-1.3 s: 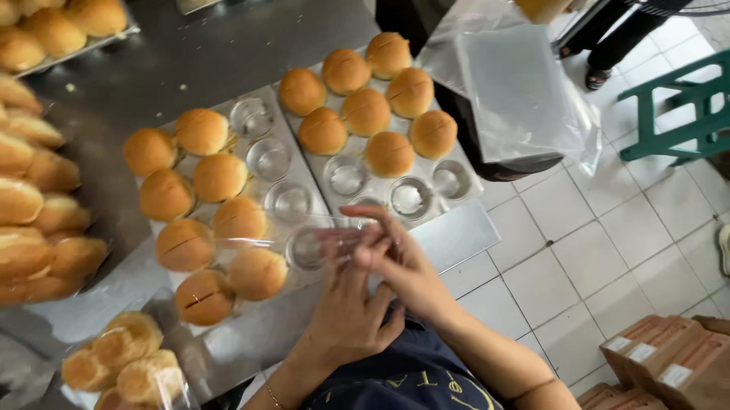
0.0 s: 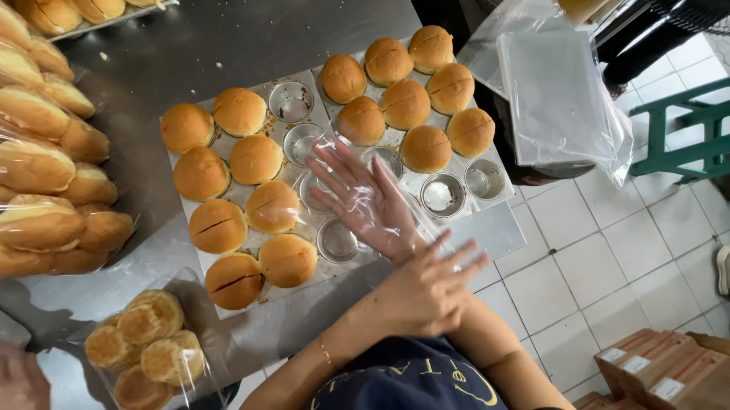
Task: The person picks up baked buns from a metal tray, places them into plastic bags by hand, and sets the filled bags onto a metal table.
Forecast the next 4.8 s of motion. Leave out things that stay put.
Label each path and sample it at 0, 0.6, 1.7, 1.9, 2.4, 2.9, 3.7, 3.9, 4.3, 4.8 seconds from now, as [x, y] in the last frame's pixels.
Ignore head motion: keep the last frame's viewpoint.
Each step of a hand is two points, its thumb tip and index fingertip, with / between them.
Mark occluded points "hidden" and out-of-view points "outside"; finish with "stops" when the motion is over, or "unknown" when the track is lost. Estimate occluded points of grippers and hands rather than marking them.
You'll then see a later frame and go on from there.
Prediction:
clear plastic bag: [367, 205] [218, 260] [229, 228] [279, 233] [371, 218] [361, 224] [81, 259] [96, 233] [168, 177] [290, 191]
round golden bun: [425, 148] [425, 148] [262, 213] [271, 218] [342, 191] [331, 205] [24, 271] [41, 249] [126, 199] [241, 194]
round golden bun: [287, 260] [287, 260] [287, 260] [287, 260] [287, 260] [287, 260] [287, 260] [286, 262] [346, 204] [353, 216]
left hand: [460, 304]/[461, 284] [131, 260]/[123, 243] [135, 294]/[196, 220] [163, 293]/[224, 207] [171, 303]/[166, 223] [311, 204]/[279, 181] outside outside [97, 196]/[73, 210] [221, 189]/[160, 188]
right hand: [377, 165]/[331, 147] [423, 232]/[407, 208] [263, 262]/[258, 185] [267, 272]/[266, 191] [322, 229]/[365, 156] [323, 247]/[351, 179] [295, 296]/[267, 239] [306, 288]/[274, 248] [332, 246]/[352, 190] [347, 269]/[361, 188]

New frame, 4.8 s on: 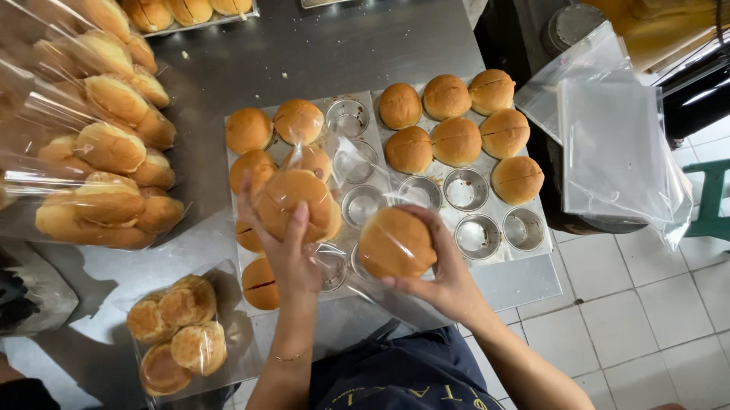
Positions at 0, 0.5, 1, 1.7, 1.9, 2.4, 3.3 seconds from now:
clear plastic bag: [342, 211] [349, 232] [339, 234] [397, 254] [404, 261] [365, 231] [314, 199]
round golden bun: [295, 206] [288, 249] [280, 280] [348, 292] [350, 298] [339, 261] [302, 243]
round golden bun: [396, 243] [379, 225] [349, 224] [366, 237] [354, 242] [342, 206] [295, 196]
left hand: [282, 201]/[225, 191] [320, 262]/[254, 242] [154, 348]/[194, 214] [366, 288]/[284, 184] [366, 295]/[292, 187] [331, 247]/[298, 173] [268, 228]/[286, 194]
right hand: [383, 294]/[409, 217] [353, 271]/[425, 203] [376, 280]/[399, 198] [385, 284]/[383, 212] [383, 280]/[385, 210] [439, 261]/[406, 203] [532, 215]/[531, 178]

